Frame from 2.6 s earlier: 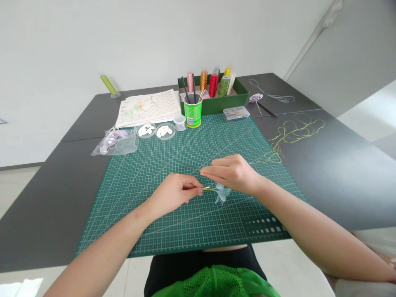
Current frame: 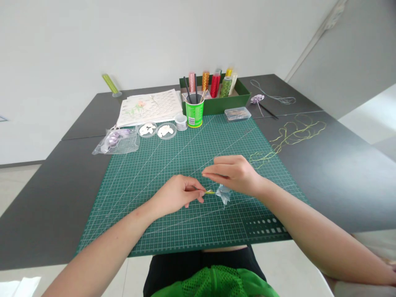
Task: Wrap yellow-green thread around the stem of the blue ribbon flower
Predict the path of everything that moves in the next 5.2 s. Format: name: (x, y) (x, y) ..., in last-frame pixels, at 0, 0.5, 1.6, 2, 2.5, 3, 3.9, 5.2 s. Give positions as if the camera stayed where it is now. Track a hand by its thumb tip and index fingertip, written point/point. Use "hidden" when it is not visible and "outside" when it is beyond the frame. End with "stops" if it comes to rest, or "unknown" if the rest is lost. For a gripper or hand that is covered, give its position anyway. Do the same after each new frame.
blue ribbon flower with stem: (222, 194) (225, 195) (196, 147) (193, 146) (206, 162) (216, 184) (227, 189) (230, 190)
left hand: (204, 193)/(206, 196) (205, 193)/(206, 198) (190, 160)/(188, 167) (187, 159)/(186, 163) (193, 172)/(197, 175) (198, 180)/(203, 181) (204, 189)/(206, 189) (205, 188)/(206, 189)
right hand: (207, 173)/(206, 178) (203, 169)/(205, 172) (204, 168)/(205, 175) (203, 172)/(204, 178) (206, 173)/(200, 174) (207, 171)/(203, 174) (202, 171)/(206, 173) (204, 165)/(205, 168)

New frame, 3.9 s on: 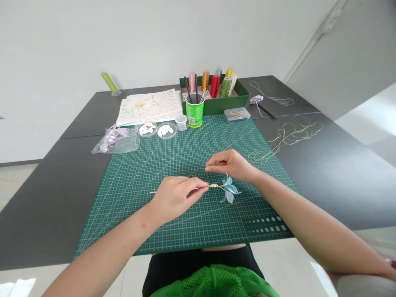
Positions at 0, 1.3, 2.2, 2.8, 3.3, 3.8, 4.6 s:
blue ribbon flower with stem: (227, 188) (230, 189) (195, 146) (219, 179) (226, 189) (208, 156) (173, 129)
yellow-green thread: (290, 137) (289, 136) (289, 137) (293, 136) (292, 136) (290, 136) (280, 147)
left hand: (205, 189)/(207, 188) (206, 187)/(207, 188) (189, 160)/(190, 159) (201, 183)/(207, 184) (208, 194)/(211, 199) (199, 171)/(198, 173) (175, 150)/(174, 144)
right hand: (203, 170)/(207, 173) (205, 165)/(206, 168) (204, 172)/(204, 176) (212, 174)/(205, 172) (206, 166)/(199, 164) (205, 169)/(203, 170) (257, 125)/(256, 127)

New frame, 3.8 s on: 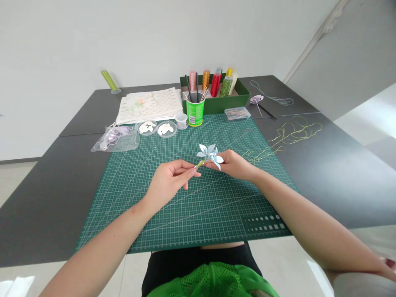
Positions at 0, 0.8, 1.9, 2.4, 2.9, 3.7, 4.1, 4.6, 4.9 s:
blue ribbon flower with stem: (209, 155) (174, 127) (192, 140) (191, 140) (197, 144) (193, 143) (210, 165) (221, 187) (224, 188)
yellow-green thread: (289, 135) (279, 146) (294, 135) stops
left hand: (199, 170)/(198, 172) (175, 149)/(174, 143) (188, 158)/(189, 152) (187, 157)/(189, 153) (189, 158)/(194, 161) (189, 158)/(191, 156) (196, 174)/(201, 173) (200, 184)/(207, 182) (202, 185)/(206, 185)
right hand: (205, 167)/(202, 169) (257, 124)/(256, 127) (196, 166)/(188, 158) (203, 168)/(197, 167) (208, 172)/(200, 172) (208, 172)/(200, 173) (209, 174)/(202, 174) (210, 160)/(209, 163) (209, 159)/(207, 160)

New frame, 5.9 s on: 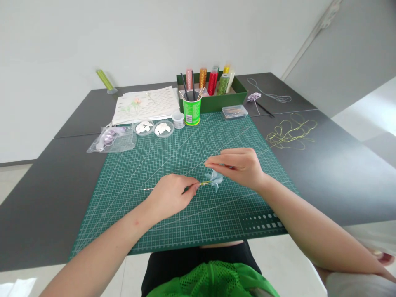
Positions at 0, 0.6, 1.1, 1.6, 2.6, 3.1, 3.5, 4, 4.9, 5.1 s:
blue ribbon flower with stem: (214, 179) (222, 186) (224, 189) (223, 185) (204, 153) (188, 140) (189, 141) (191, 143) (217, 183) (219, 184)
left hand: (197, 185)/(196, 197) (201, 187)/(206, 187) (199, 186)/(204, 185) (201, 187)/(206, 187) (189, 165)/(194, 167) (179, 155)/(182, 157) (178, 154)/(182, 156) (180, 156)/(184, 159) (196, 179)/(198, 180) (199, 181)/(199, 183)
right hand: (208, 166)/(206, 167) (207, 160)/(205, 162) (207, 157)/(205, 158) (208, 156)/(207, 157) (206, 158)/(207, 163) (202, 165)/(199, 168) (202, 174)/(198, 177) (202, 178)/(204, 182) (206, 158)/(201, 155) (206, 155)/(200, 153)

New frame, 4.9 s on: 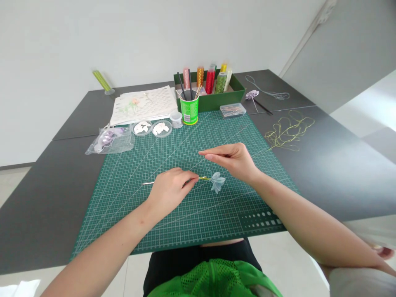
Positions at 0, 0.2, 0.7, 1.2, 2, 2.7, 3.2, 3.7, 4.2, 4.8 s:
blue ribbon flower with stem: (216, 181) (218, 183) (220, 180) (192, 146) (194, 152) (213, 176) (211, 173) (212, 173) (212, 175) (208, 167)
left hand: (195, 179)/(197, 180) (197, 181)/(198, 182) (197, 177)/(199, 178) (176, 156)/(180, 153) (178, 159)/(182, 158) (193, 176)/(195, 174) stops
right hand: (204, 157)/(198, 154) (204, 154)/(198, 152) (201, 159)/(197, 158) (198, 169)/(197, 171) (200, 186)/(192, 184) (208, 151)/(197, 154) (208, 162)/(194, 161) (216, 157)/(198, 160) (223, 157)/(200, 168) (226, 165)/(201, 180)

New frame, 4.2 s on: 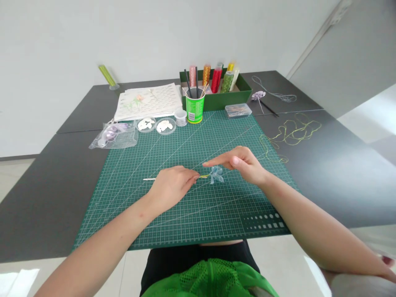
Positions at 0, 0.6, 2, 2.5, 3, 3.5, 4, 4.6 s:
blue ribbon flower with stem: (215, 174) (212, 166) (218, 167) (193, 138) (204, 147) (205, 147) (203, 147) (193, 139)
left hand: (194, 176)/(198, 178) (196, 174)/(198, 175) (195, 169)/(202, 165) (184, 154)/(188, 150) (193, 161)/(201, 157) (195, 161)/(201, 163) (195, 160)/(198, 163) (185, 154)/(189, 152)
right hand: (230, 157)/(205, 167) (232, 164)/(206, 179) (216, 144)/(207, 172) (221, 141)/(218, 139) (197, 158)/(193, 155) (197, 160)/(197, 160) (213, 155)/(216, 156) (199, 162)/(205, 168)

